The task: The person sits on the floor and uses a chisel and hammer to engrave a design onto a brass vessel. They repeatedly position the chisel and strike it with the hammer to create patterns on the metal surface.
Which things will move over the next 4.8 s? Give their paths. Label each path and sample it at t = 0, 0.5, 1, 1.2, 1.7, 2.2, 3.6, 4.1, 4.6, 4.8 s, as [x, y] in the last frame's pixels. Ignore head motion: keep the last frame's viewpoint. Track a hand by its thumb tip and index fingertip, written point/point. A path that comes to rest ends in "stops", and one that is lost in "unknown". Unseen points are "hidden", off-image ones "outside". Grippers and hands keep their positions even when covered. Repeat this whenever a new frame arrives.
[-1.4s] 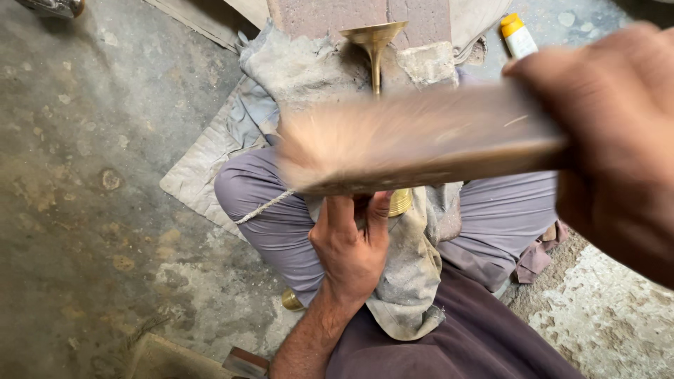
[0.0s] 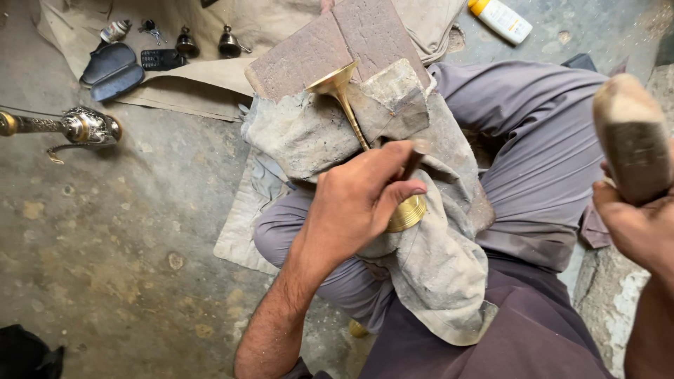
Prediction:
wooden mallet stick: [634, 142] [602, 138] [619, 181] [631, 123] [477, 136] [592, 99] [537, 200] [490, 181] [482, 158] [476, 166]
metal chisel: [412, 160] [443, 165] [446, 203] [406, 184] [407, 178] [408, 171] [265, 164] hidden hidden hidden
brass goblet: [366, 149] [366, 149] [366, 149] [366, 149] [366, 149] [366, 149] [366, 149] [366, 149] [378, 161] [380, 162]
left hand: [426, 184]/[413, 141] [429, 190]/[438, 162] [418, 214]/[442, 196] [395, 194]/[412, 173] [394, 196]/[386, 176] [418, 192]/[408, 168] [280, 156]/[268, 146] [280, 146]/[286, 131] [287, 171]/[291, 156] [284, 173]/[288, 161]
right hand: [603, 180]/[617, 164] [553, 162]/[564, 129] [561, 199]/[574, 161] [557, 164]/[574, 115] [585, 137]/[543, 87] [571, 129]/[568, 96] [506, 234]/[531, 214] [467, 197]/[466, 179] [456, 180]/[462, 164] [455, 186]/[462, 176]

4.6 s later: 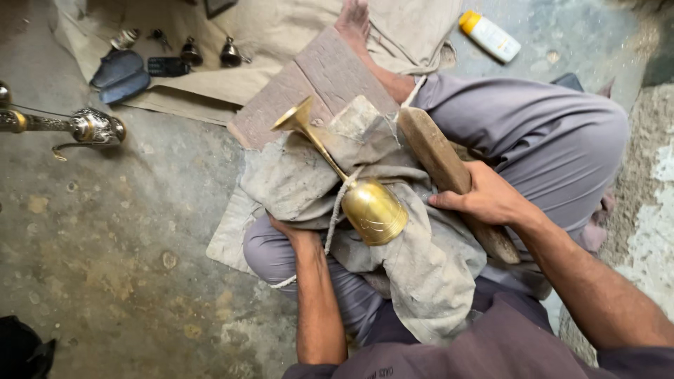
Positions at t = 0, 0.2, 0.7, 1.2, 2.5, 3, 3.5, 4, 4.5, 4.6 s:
wooden mallet stick: [458, 181] [454, 188] [381, 195] [430, 163] [452, 182] [497, 169] [607, 76] [518, 153] [576, 141] [625, 126]
metal chisel: hidden hidden [322, 258] [313, 243] hidden [354, 192] [407, 164] [414, 167] [418, 184] [423, 185]
grey rag cloth: [384, 211] [386, 216] [404, 227] stops
left hand: [275, 186]/[281, 172] [272, 189]/[277, 177] [340, 252]/[334, 243] [344, 238]/[321, 228] [389, 229]/[358, 207] [377, 194]/[358, 177] [417, 191]/[404, 152] [410, 196]/[407, 162] [414, 210]/[415, 175] [414, 211]/[417, 178]
right hand: [432, 201]/[441, 186] [431, 207]/[441, 197] [385, 240]/[411, 193] [430, 214]/[434, 167] [535, 164]/[477, 94] [591, 152]/[537, 107] [568, 156]/[582, 91] [565, 170]/[556, 127] [579, 179]/[584, 129] [575, 185]/[595, 127]

